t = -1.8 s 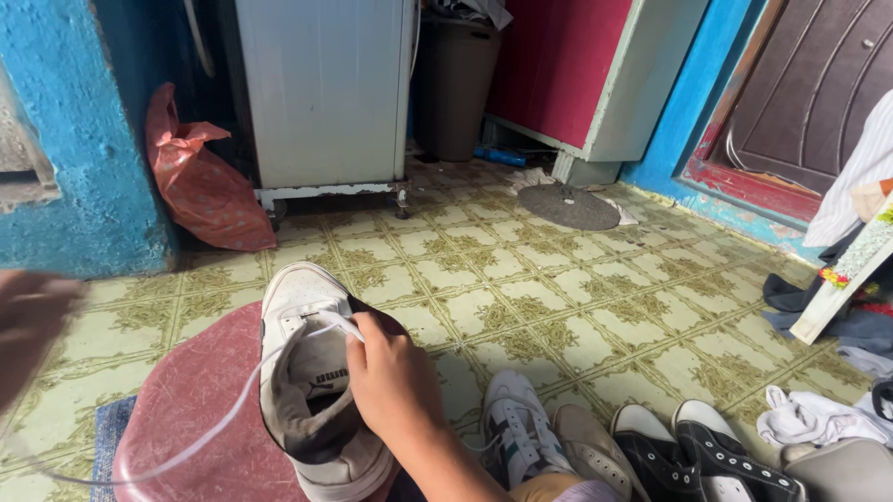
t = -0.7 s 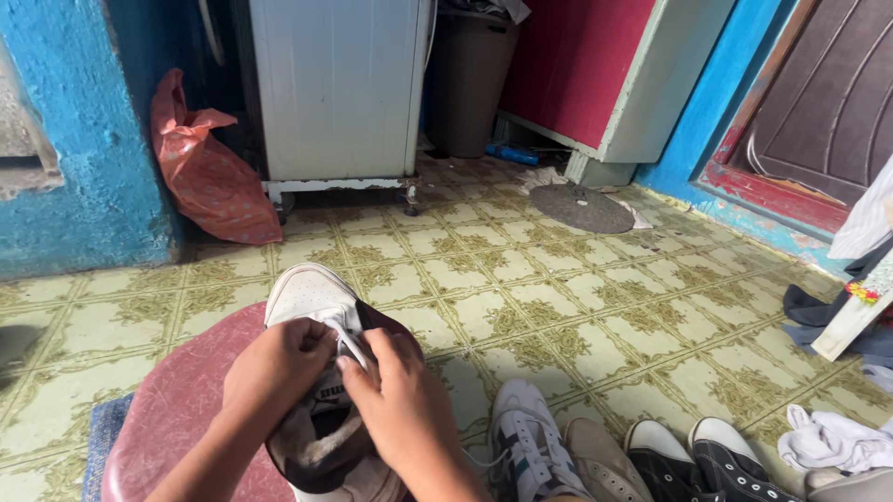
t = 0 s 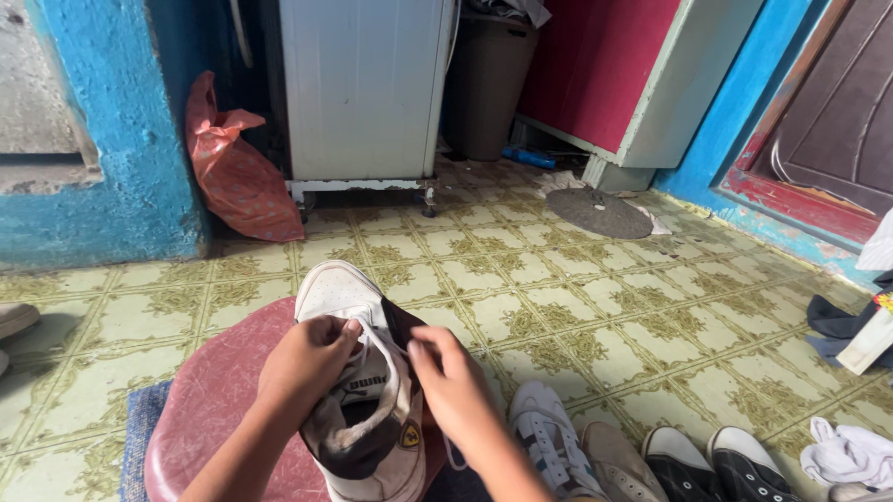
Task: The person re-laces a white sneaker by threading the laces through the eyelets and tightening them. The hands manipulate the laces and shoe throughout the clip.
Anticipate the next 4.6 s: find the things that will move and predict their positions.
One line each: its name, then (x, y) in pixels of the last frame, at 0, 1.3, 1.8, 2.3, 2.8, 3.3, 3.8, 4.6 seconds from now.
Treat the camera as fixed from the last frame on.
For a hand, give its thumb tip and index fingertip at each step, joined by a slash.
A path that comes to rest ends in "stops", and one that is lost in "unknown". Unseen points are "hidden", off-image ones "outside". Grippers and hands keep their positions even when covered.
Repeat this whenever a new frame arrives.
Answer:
white Puma sneaker: (357, 379) (363, 387) (361, 374) (360, 366) (346, 366) (353, 364) (336, 362) (336, 367)
white shoelace: (377, 344) (464, 368) (421, 357) (405, 345) (395, 354) (366, 349) (328, 347) (320, 361)
left hand: (356, 325)/(348, 341) (351, 326)/(343, 334) (281, 348)/(278, 339) (342, 369)/(349, 349) (295, 361)/(286, 367) (338, 358)/(335, 331) (351, 392)/(335, 359) (335, 394)/(322, 335)
right hand: (405, 345)/(404, 340) (657, 262)/(645, 250) (442, 264)/(414, 267) (400, 274)/(398, 301) (409, 287)/(397, 284) (357, 315)/(357, 319) (331, 333)/(336, 332) (333, 358)/(327, 347)

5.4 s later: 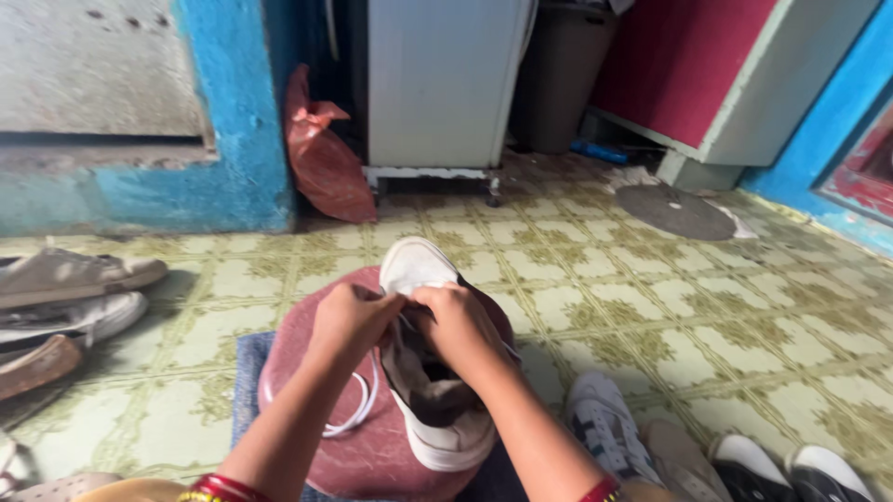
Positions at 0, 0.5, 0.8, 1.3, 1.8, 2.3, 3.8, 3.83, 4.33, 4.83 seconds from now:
white Puma sneaker: (423, 356) (414, 335) (410, 331) (414, 325) (412, 328) (425, 345) (407, 325) (408, 326) (411, 324) (428, 339)
white shoelace: (374, 374) (394, 312) (401, 307) (409, 310) (404, 306) (411, 310) (402, 327) (403, 327) (405, 308) (407, 307)
left hand: (396, 296)/(376, 318) (392, 304)/(386, 320) (388, 318)/(387, 327) (389, 333)/(390, 328) (392, 324)/(394, 328) (406, 316)/(395, 318) (384, 328)/(388, 326) (384, 328)/(389, 325) (389, 321)/(388, 318) (398, 317)/(400, 307)

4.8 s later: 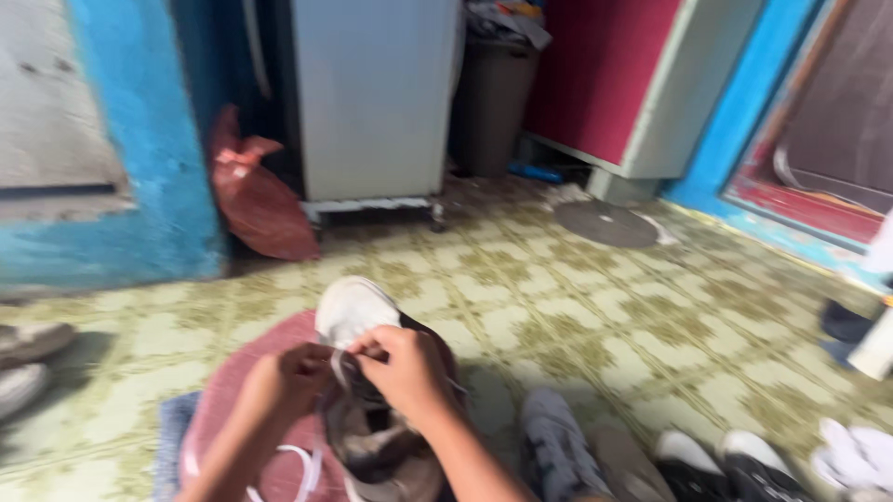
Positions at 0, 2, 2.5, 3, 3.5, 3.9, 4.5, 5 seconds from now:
white Puma sneaker: (366, 390) (365, 381) (365, 382) (370, 375) (358, 375) (384, 416) (363, 400) (361, 387)
white shoelace: (339, 360) (321, 365) (379, 364) (384, 352) (311, 387) (322, 420) (309, 465) (313, 445)
left hand: (332, 371)/(334, 359) (163, 211)/(171, 223) (372, 320)/(362, 324) (362, 334)/(354, 332) (112, 284)/(98, 282) (317, 291)/(309, 291) (355, 336)/(339, 338) (365, 344)/(352, 349)
right hand: (359, 358)/(356, 349) (368, 403)/(401, 348) (393, 381)/(407, 351) (407, 373)/(412, 344) (401, 371)/(407, 343) (382, 374)/(393, 368) (386, 377)/(384, 370) (391, 350)/(390, 354)

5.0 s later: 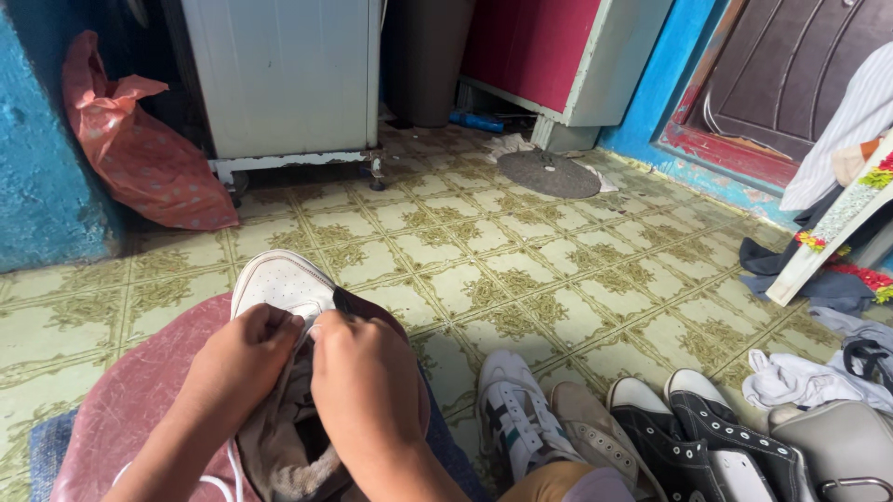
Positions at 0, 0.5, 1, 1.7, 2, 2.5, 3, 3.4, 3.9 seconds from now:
white Puma sneaker: (293, 376) (310, 377) (308, 356) (301, 341) (282, 347) (293, 362) (302, 387) (292, 426) (305, 405)
white shoelace: (234, 453) (320, 356) (347, 363) (325, 378) (326, 379) (327, 380) (320, 382) (271, 388) (302, 368)
left hand: (295, 325)/(282, 330) (302, 374)/(284, 369) (276, 348)/(269, 356) (299, 354)/(290, 351) (314, 383)/(304, 377) (321, 373)/(313, 372) (306, 383)/(308, 367) (300, 390)/(296, 360) (307, 389)/(305, 379)
right hand: (324, 332)/(325, 337) (340, 367)/(371, 328) (379, 387)/(414, 377) (359, 366)/(375, 350) (360, 365)/(370, 344) (353, 383)/(341, 352) (309, 386)/(311, 362) (292, 368)/(310, 354) (325, 369)/(334, 362)

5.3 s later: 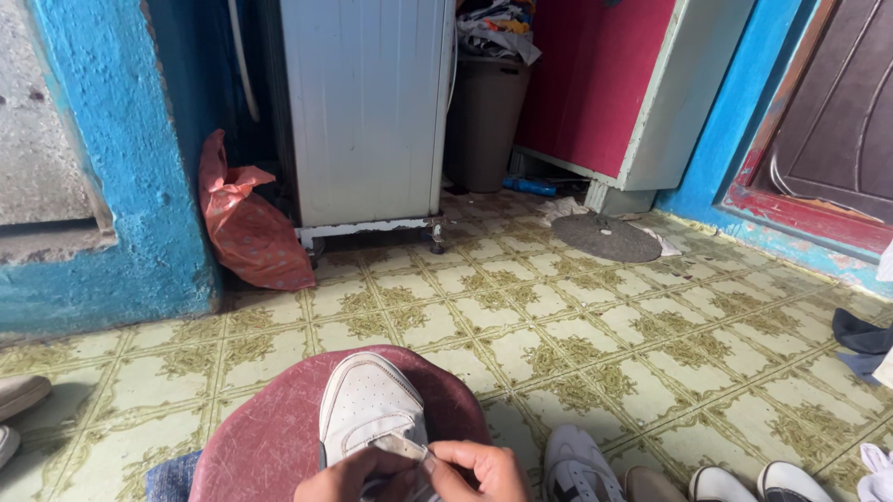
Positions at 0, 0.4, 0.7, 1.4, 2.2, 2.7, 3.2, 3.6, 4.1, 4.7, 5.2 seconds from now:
white Puma sneaker: (380, 446) (380, 451) (399, 474) outside (392, 480) (400, 454) (392, 457) (389, 450) (382, 459) (386, 450) (383, 450)
white shoelace: (416, 453) (404, 458) (408, 446) (407, 452) (391, 413) (399, 384) (387, 394) (387, 390) (438, 374) (451, 366) (441, 429)
left hand: (412, 475)/(402, 457) (402, 485)/(399, 461) (395, 474)/(390, 463) (390, 451)/(373, 446) (372, 418)/(370, 405) (376, 400)/(363, 397) (369, 403)/(363, 391) (366, 402)/(361, 390) (375, 404)/(366, 396) (363, 412)/(368, 398) (360, 413)/(364, 402)
right hand: (431, 466)/(423, 453) (422, 476)/(421, 458) (417, 465)/(422, 460) (424, 445)/(408, 440) (420, 379)/(416, 388) (422, 355)/(423, 358) (393, 389)/(380, 379) (410, 378)/(402, 374) (623, 312)/(628, 312) (711, 290)/(699, 281) (486, 268)/(479, 272)

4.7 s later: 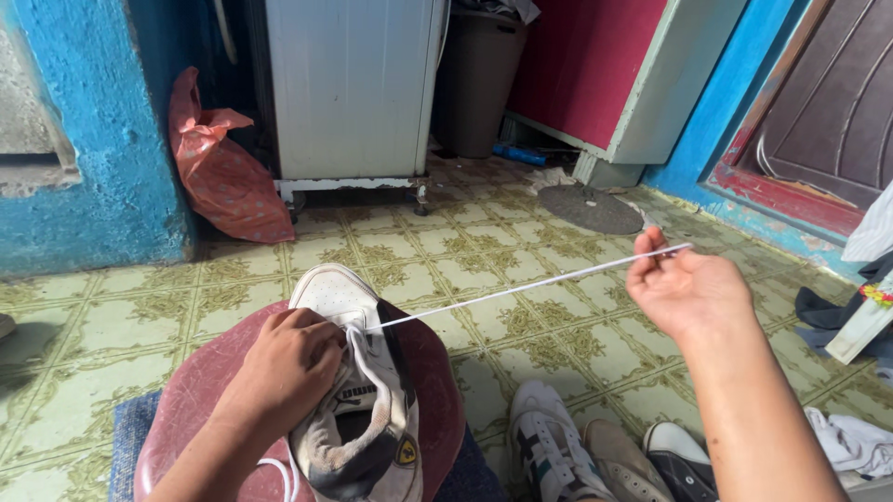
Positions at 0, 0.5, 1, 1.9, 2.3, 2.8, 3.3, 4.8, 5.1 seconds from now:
white Puma sneaker: (356, 383) (354, 385) (338, 388) (351, 380) (349, 373) (354, 367) (353, 367) (353, 399) (350, 396)
white shoelace: (426, 315) (409, 362) (321, 363) (361, 350) (389, 357) (420, 337) (376, 354) (336, 389) (343, 390)
left hand: (335, 349)/(341, 337) (332, 350)/(337, 342) (301, 326)/(322, 315) (296, 365)/(303, 320) (316, 403)/(336, 354) (330, 397)/(344, 355) (317, 384)/(330, 339) (326, 347)/(327, 339) (323, 345)/(324, 337)
right hand: (679, 249)/(668, 240) (462, 208)/(456, 213) (309, 296)/(310, 311) (369, 296)/(376, 309) (468, 243)/(448, 266) (644, 167)/(624, 201) (414, 261)/(404, 246) (347, 361)/(340, 356) (351, 362)/(345, 354)

